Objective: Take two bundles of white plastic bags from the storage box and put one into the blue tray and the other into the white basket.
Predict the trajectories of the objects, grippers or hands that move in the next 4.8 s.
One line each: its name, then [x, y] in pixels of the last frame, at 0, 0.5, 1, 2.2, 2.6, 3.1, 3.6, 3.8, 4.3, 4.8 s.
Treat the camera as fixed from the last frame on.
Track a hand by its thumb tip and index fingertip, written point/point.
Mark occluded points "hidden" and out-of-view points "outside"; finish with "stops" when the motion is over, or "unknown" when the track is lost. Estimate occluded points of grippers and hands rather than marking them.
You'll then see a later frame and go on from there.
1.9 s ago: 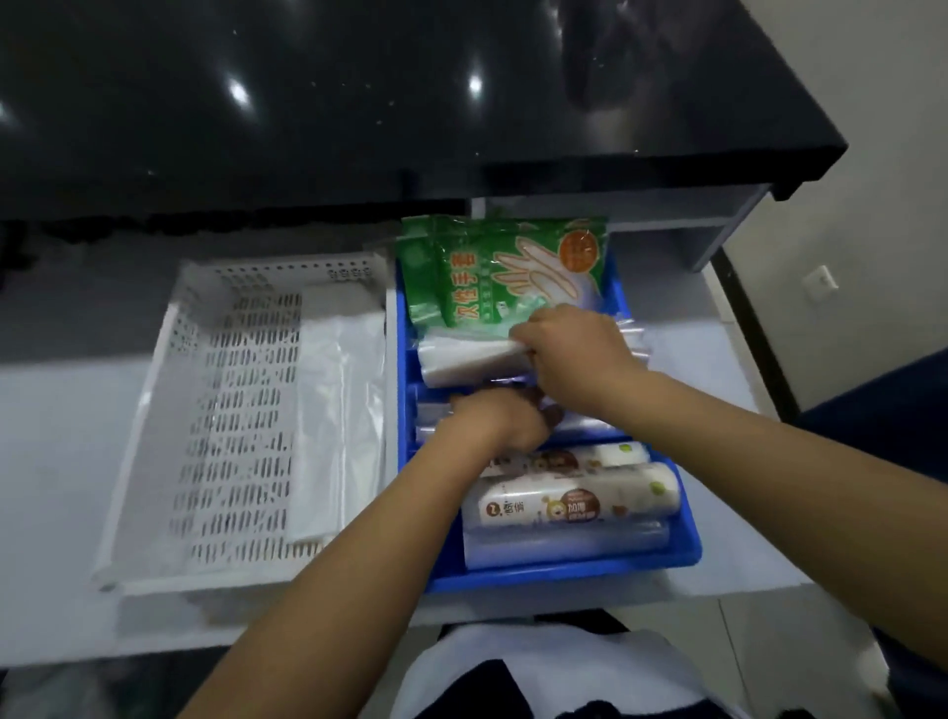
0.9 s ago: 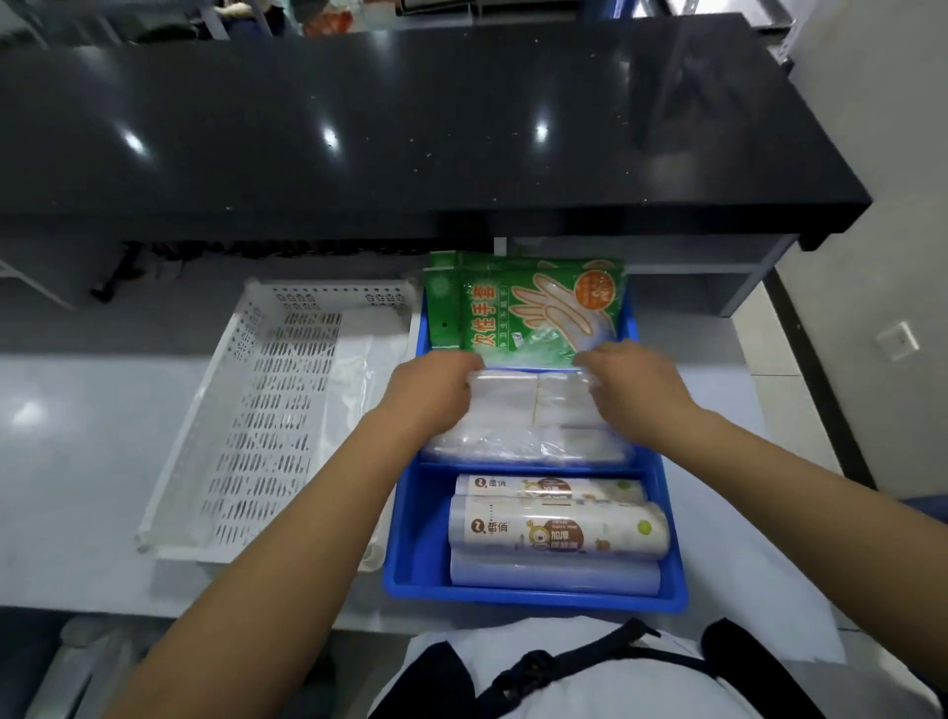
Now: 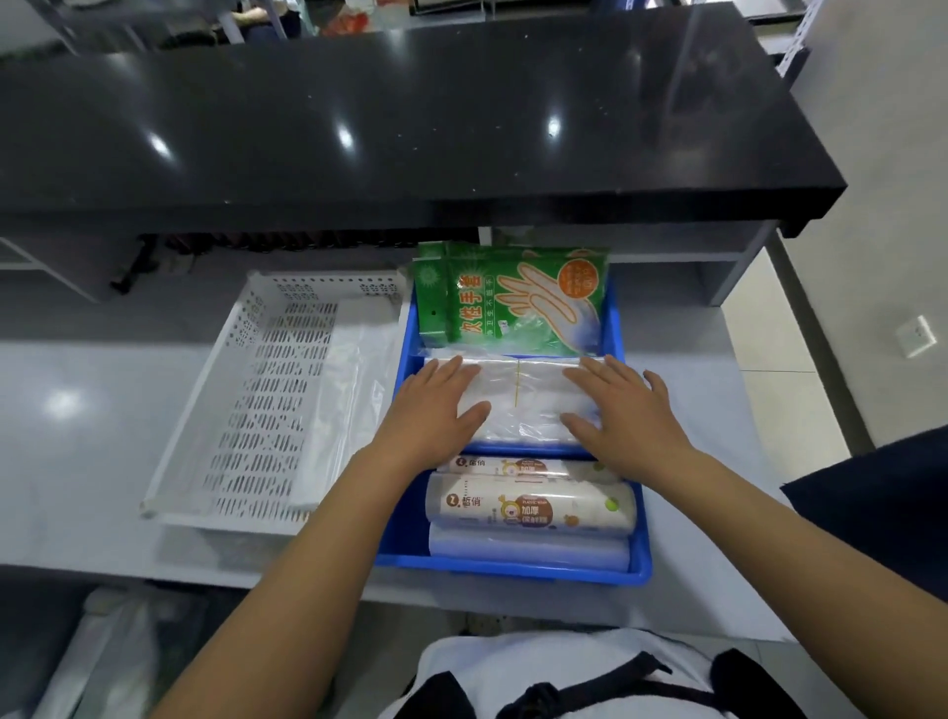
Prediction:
bundle of white plastic bags: [517, 396] [498, 391] stops
bundle of white plastic bags: hidden [86, 706] [86, 706] [86, 706] [86, 706] [106, 695] outside outside outside outside
left hand: [486, 400]/[476, 358] [424, 646]/[368, 577] outside outside outside outside outside outside outside outside/[56, 692]
right hand: [563, 411]/[566, 366] [414, 651]/[389, 560] outside outside [123, 682]/[102, 658] [125, 660]/[119, 658] [16, 691]/[68, 662] outside outside/[1, 711] outside/[18, 698]

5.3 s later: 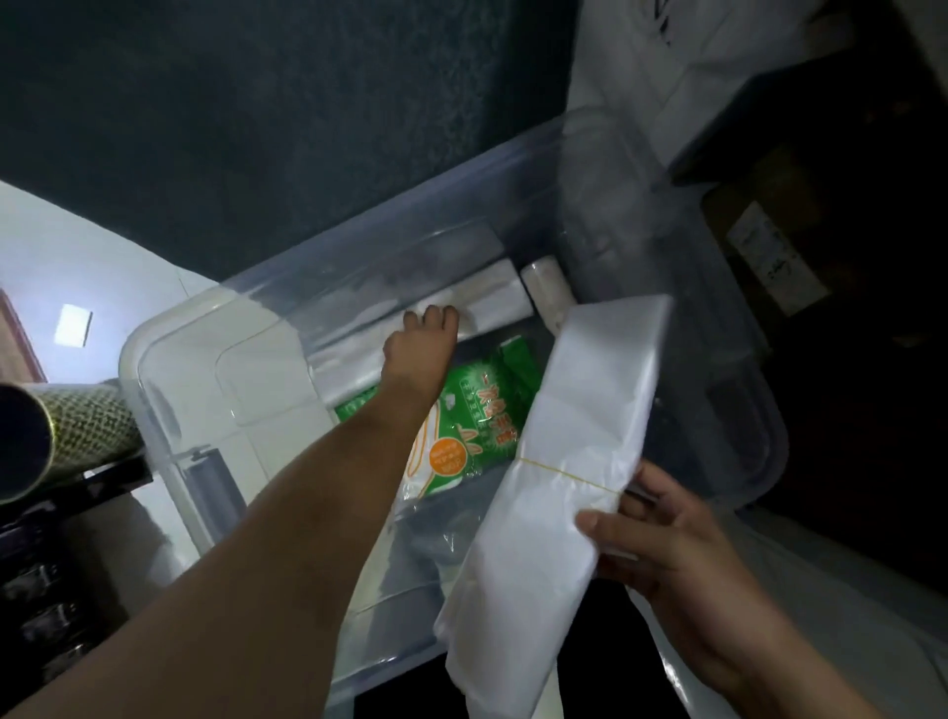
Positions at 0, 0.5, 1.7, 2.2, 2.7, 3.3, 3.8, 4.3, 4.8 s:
bundle of white plastic bags: [566, 482] [697, 588] hidden hidden hidden hidden hidden hidden hidden
bundle of white plastic bags: [422, 332] [401, 333] hidden hidden hidden hidden hidden hidden hidden
left hand: [425, 345]/[438, 310] [375, 380]/[391, 334] unknown
right hand: [579, 530]/[571, 471] [689, 614]/[677, 543] unknown

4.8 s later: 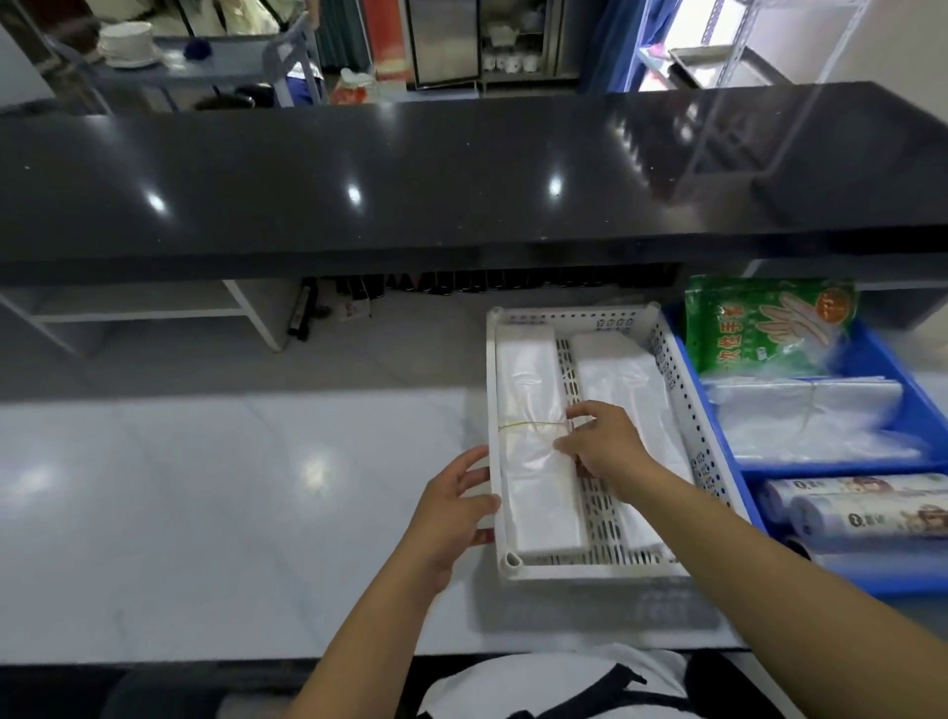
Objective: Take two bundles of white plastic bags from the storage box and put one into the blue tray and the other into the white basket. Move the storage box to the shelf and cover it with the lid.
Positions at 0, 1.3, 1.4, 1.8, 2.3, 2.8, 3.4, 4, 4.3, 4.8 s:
left hand: [496, 505]/[498, 450] outside outside outside outside outside outside outside outside outside
right hand: [554, 446]/[561, 418] outside outside outside outside outside outside outside outside outside

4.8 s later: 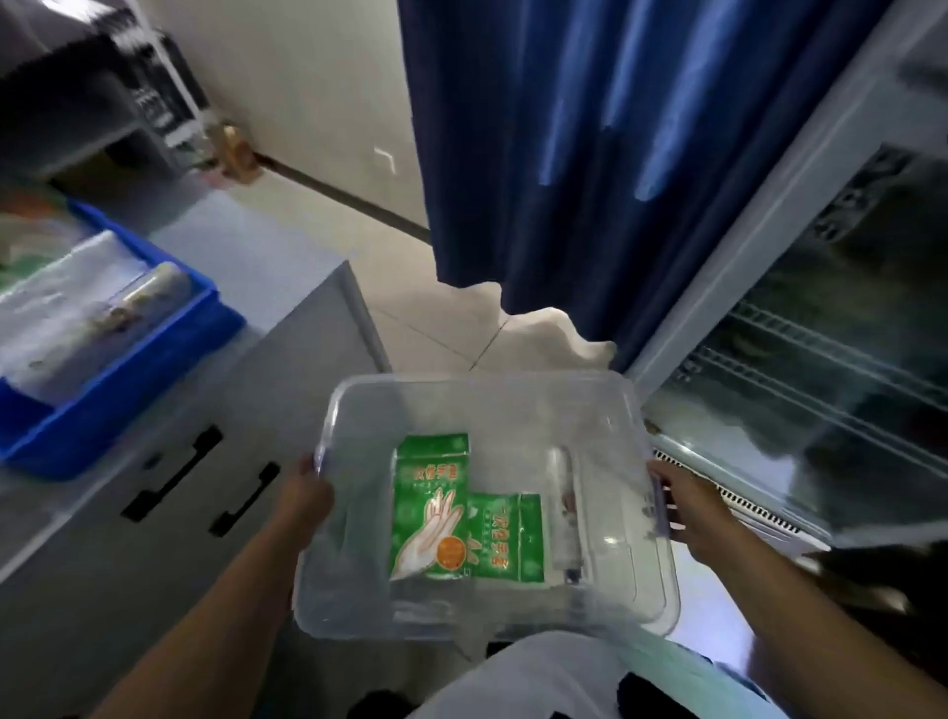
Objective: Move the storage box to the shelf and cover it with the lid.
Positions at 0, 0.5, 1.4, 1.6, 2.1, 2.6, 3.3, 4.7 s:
clear plastic storage box: [486, 507] [518, 361] [419, 187] [387, 165] [286, 91] [182, 77] outside outside
left hand: [322, 497]/[325, 476] [434, 252]/[439, 247] [312, 179]/[310, 176] [291, 170]/[283, 165] [191, 111]/[176, 109] [90, 81]/[80, 88] outside outside
right hand: [641, 467]/[636, 484] [648, 398]/[645, 408] [479, 94]/[483, 112] [421, 59]/[428, 81] outside/[313, 6] outside outside outside

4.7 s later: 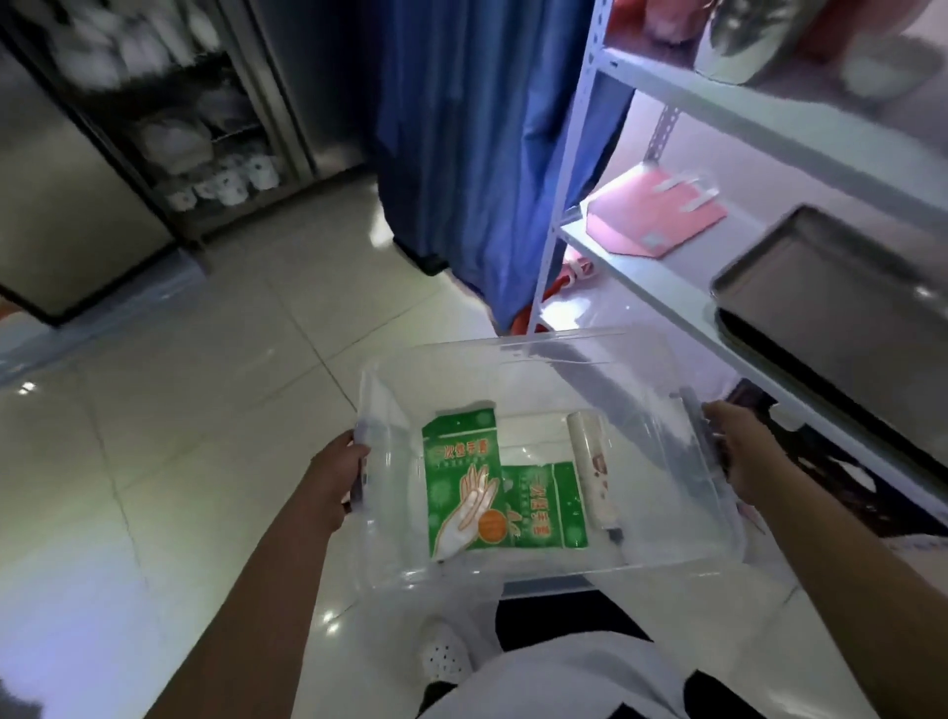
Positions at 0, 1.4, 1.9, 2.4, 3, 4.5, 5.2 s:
clear plastic storage box: [536, 467] [546, 403] [540, 428] stops
clear plastic lid: hidden [625, 335] [625, 335] [625, 335] [625, 335] [572, 428] [558, 430]
left hand: [372, 434]/[376, 424] [501, 319]/[509, 315] [503, 357]/[505, 358] [512, 362]/[514, 359] [569, 343]/[580, 341] [544, 340]/[552, 329] [509, 371]/[517, 362]
right hand: [697, 409]/[684, 422] [634, 454]/[630, 461] [599, 467]/[602, 474] [596, 460]/[617, 476] [559, 459]/[581, 457] [612, 476]/[625, 487] [586, 482]/[606, 482]

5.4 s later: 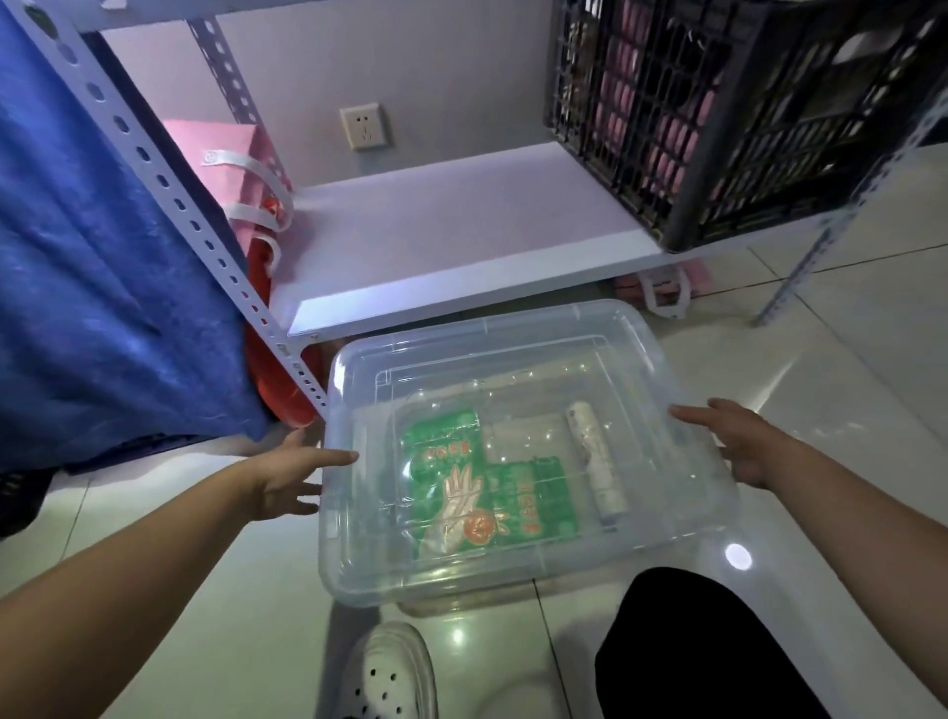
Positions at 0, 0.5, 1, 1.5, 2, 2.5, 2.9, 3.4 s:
clear plastic storage box: [518, 467] [518, 467] [515, 468] [524, 487] [503, 265] [478, 200] [450, 170] [448, 155]
clear plastic lid: [518, 442] [512, 443] [512, 442] [508, 400] [475, 187] [462, 123] [448, 88] [448, 76]
left hand: [358, 465]/[336, 437] [344, 464]/[331, 454] [354, 527]/[344, 525] [336, 469]/[346, 456] [194, 298]/[237, 297] [298, 222]/[208, 158] [306, 140]/[205, 94] [279, 129]/[221, 86]
right hand: [664, 415]/[684, 412] [654, 408]/[678, 414] [688, 480]/[700, 471] [716, 391]/[725, 393] [831, 188]/[768, 186] [655, 150]/[699, 103] [609, 97]/[625, 59] [606, 157]/[614, 45]

